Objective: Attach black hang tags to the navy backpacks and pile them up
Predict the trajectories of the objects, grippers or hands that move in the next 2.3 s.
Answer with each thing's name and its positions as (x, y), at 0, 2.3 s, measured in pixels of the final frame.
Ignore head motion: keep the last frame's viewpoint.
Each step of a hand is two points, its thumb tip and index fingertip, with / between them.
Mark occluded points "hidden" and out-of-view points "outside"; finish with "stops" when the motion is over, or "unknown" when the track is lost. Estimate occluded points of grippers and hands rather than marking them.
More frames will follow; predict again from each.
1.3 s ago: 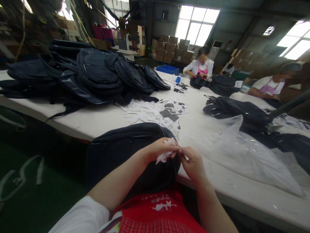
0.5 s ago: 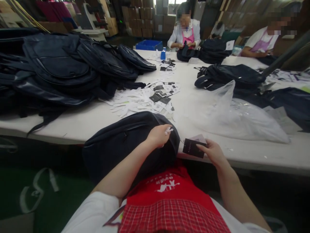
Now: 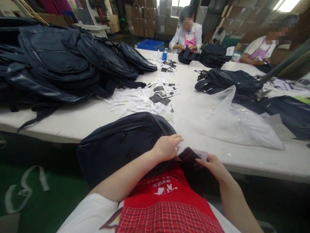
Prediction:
small white cloth: (179, 148) (125, 149)
left hand: (177, 146)/(183, 141) (118, 142)/(136, 144)
right hand: (196, 160)/(193, 158) (173, 120)/(173, 115)

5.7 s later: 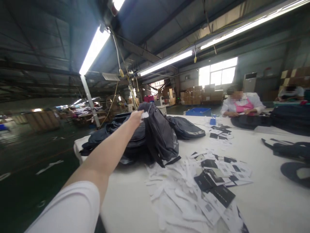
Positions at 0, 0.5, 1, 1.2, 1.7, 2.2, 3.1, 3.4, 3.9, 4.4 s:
small white cloth: (145, 115) (88, 158) hidden hidden outside hidden hidden hidden outside outside
navy backpack: (160, 135) outside hidden hidden hidden hidden hidden hidden hidden outside

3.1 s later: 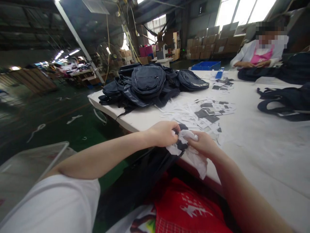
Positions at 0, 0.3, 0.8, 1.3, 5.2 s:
small white cloth: (173, 146) (180, 152) (178, 135) (179, 118) (158, 127)
navy backpack: (143, 178) (150, 178) (153, 170) (156, 153) (161, 161)
white tissue paper: (193, 149) (204, 155) (204, 150) (167, 168) hidden
left hand: (176, 136)/(179, 134) (185, 140)/(191, 137) (181, 128)/(186, 126) (179, 117)/(183, 114) (171, 122)/(171, 120)
right hand: (185, 138)/(186, 142) (194, 146)/(193, 149) (197, 138)/(197, 142) (168, 163)/(165, 162) (173, 124)/(171, 131)

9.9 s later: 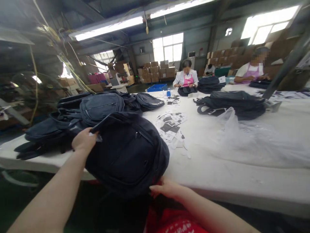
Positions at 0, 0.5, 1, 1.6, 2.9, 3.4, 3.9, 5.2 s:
small white cloth: (97, 137) (130, 178) (129, 203) (114, 203) hidden hidden hidden (167, 168)
black and white hang tag set: hidden hidden (165, 128) (164, 128) (171, 134) (181, 143) (177, 163) (172, 160)
left hand: (100, 131)/(94, 131) (132, 167)/(132, 172) (132, 190)/(136, 192) (120, 186)/(128, 189) (176, 139)/(171, 140) (183, 144)/(179, 145) (177, 156)/(177, 152) (169, 165)/(165, 153)
right hand: (150, 190)/(149, 188) (173, 164)/(174, 166) (165, 135)/(166, 135) (159, 133)/(160, 133) (176, 120)/(177, 123) (184, 127)/(184, 127) (185, 168)/(173, 147) (175, 164)/(174, 167)

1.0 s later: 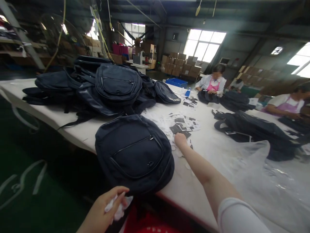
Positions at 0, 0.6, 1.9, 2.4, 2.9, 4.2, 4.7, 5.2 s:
small white cloth: (119, 206) (102, 202) hidden hidden hidden (175, 187) (164, 195) (158, 225)
black and white hang tag set: (176, 130) (176, 130) (191, 147) (201, 163) (189, 186) (184, 179) (173, 199) (170, 217)
left hand: (126, 193)/(129, 194) (115, 185)/(122, 187) (194, 154)/(185, 150) (203, 166)/(195, 162) (197, 182)/(192, 171) (180, 185)/(178, 167) (173, 190)/(174, 189) (171, 228)/(174, 219)
right hand: (174, 138)/(175, 138) (168, 133)/(170, 134) (208, 135)/(205, 137) (215, 147)/(212, 147) (197, 196)/(190, 164) (186, 185)/(181, 187) (174, 209)/(171, 207) (188, 187)/(185, 192)

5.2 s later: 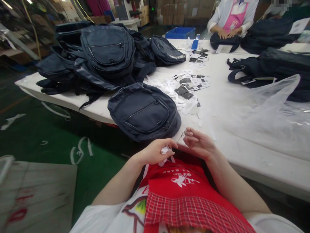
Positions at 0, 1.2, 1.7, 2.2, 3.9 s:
small white cloth: (166, 153) (148, 149) (152, 149) (156, 145) (160, 140)
black and white hang tag set: (174, 148) (161, 153) (165, 152) (168, 144) (172, 141)
left hand: (175, 153)/(178, 149) (159, 135)/(160, 140) (160, 135)/(162, 140) (162, 131)/(164, 135) (165, 129)/(168, 132)
right hand: (190, 129)/(186, 133) (172, 128)/(173, 133) (178, 131)/(177, 130) unknown

